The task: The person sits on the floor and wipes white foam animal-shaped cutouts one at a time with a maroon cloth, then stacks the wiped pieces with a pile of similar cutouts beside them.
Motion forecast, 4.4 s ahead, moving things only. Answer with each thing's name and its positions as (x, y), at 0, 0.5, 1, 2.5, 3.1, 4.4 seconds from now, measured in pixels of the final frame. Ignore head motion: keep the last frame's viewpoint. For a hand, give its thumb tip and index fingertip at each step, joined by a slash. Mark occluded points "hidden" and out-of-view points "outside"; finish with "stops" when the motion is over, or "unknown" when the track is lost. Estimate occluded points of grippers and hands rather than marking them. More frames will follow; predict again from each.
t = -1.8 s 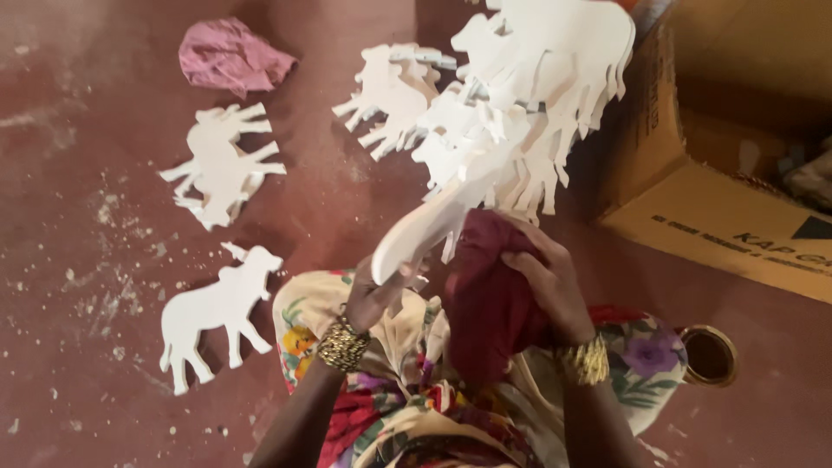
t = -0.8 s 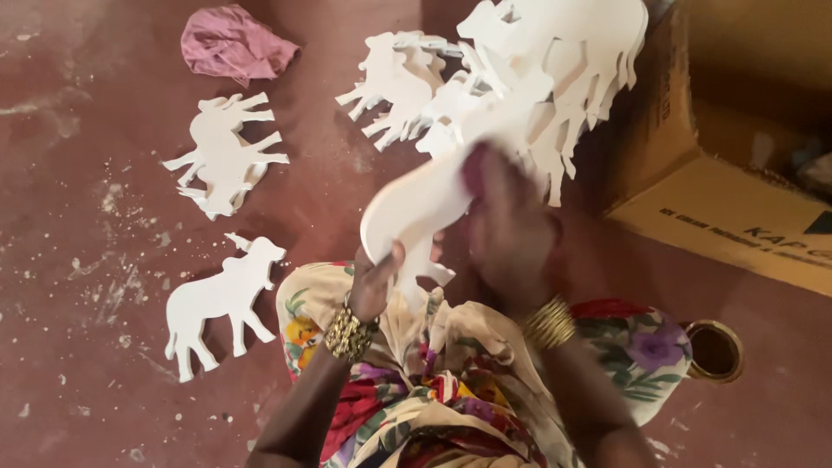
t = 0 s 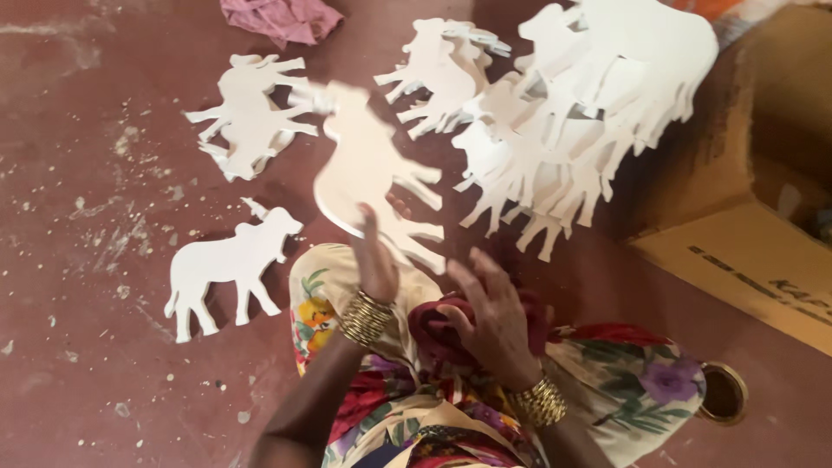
white foam cow cutout: (361, 173) (409, 151) (409, 112) stops
white foam cow cutout: (250, 114) (250, 114) (250, 114) (250, 114) (338, 122) (438, 165)
maroon cloth: (455, 325) (455, 325) (455, 325) (455, 325) (455, 325) (581, 292)
left hand: (360, 207)/(392, 199) (442, 202)/(433, 171) (392, 162)/(372, 165) (320, 186)/(329, 175) (373, 187)/(387, 180) (352, 176)/(367, 188)
right hand: (437, 312)/(445, 272) (469, 213)/(469, 204) (439, 171)/(444, 164) (313, 146)/(322, 159) (408, 177)/(403, 173) (631, 303)/(643, 258)

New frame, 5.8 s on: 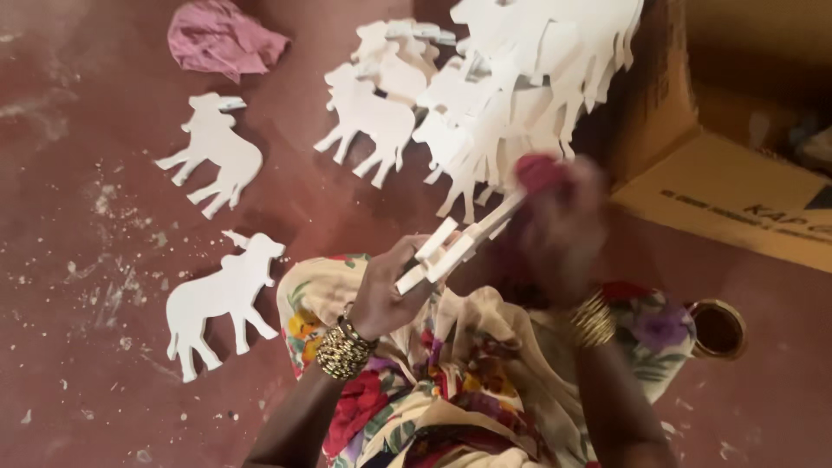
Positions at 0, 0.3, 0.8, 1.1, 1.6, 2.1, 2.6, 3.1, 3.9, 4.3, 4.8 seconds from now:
white foam cow cutout: (471, 238) (469, 206) (450, 176) (441, 142) (476, 191) (442, 214) (445, 223) (432, 220) (436, 227) (445, 220) (446, 234)
maroon cloth: (541, 208) (483, 264) (504, 214) (462, 305) (522, 286) (511, 268) (517, 220) (485, 228) (505, 221) (558, 210) (510, 218)
left hand: (436, 276)/(441, 237) (416, 253)/(411, 227) (379, 234)/(368, 192) (348, 202)/(344, 171) (370, 222)/(369, 208) (410, 205)/(454, 198) (390, 237)/(426, 231) (402, 243)/(427, 229) (416, 279)/(424, 229) (411, 281)/(421, 247) (422, 287)/(430, 235)
right hand: (537, 200)/(533, 172) (466, 276)/(469, 254) (504, 206)/(514, 172) (452, 294)/(448, 272) (553, 252)/(550, 207) (496, 266)/(489, 240) (503, 212)/(503, 202) (483, 228)/(507, 196) (518, 203)/(531, 179) (579, 201)/(595, 183) (533, 196)/(533, 180)

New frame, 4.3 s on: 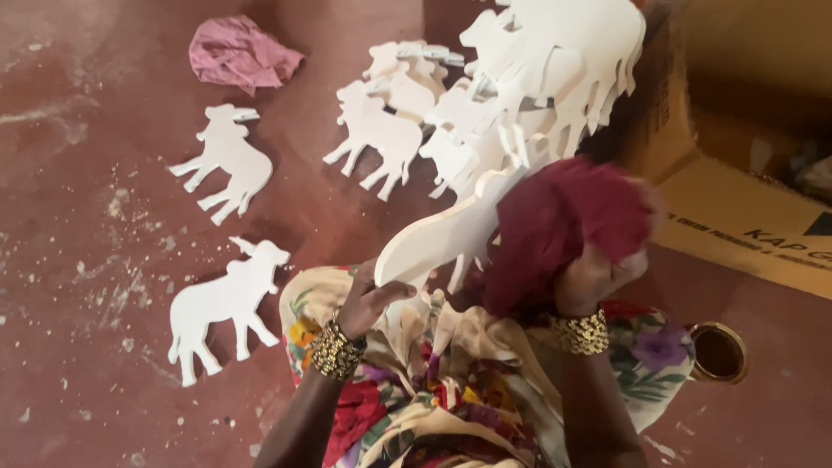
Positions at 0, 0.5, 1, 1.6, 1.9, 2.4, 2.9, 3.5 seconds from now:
white foam cow cutout: (449, 234) (449, 247) (443, 238) (357, 231) (333, 217) (371, 204) (365, 136) (391, 139)
maroon cloth: (559, 227) (512, 233) (474, 263) (446, 323) (441, 321) (439, 337) stops
left hand: (413, 293)/(424, 260) (424, 298)/(434, 247) (423, 278)/(428, 239) (342, 255)/(355, 245) (326, 244)/(342, 233) (359, 229)/(381, 214) (342, 195)/(346, 168) (365, 193)/(370, 186)
right hand: (580, 219)/(595, 202) (535, 213)/(536, 197) (477, 263)/(479, 238) (419, 346)/(434, 332) (419, 333)/(419, 299) (402, 270)/(399, 233) (398, 185)/(403, 163) (414, 167)/(424, 163)

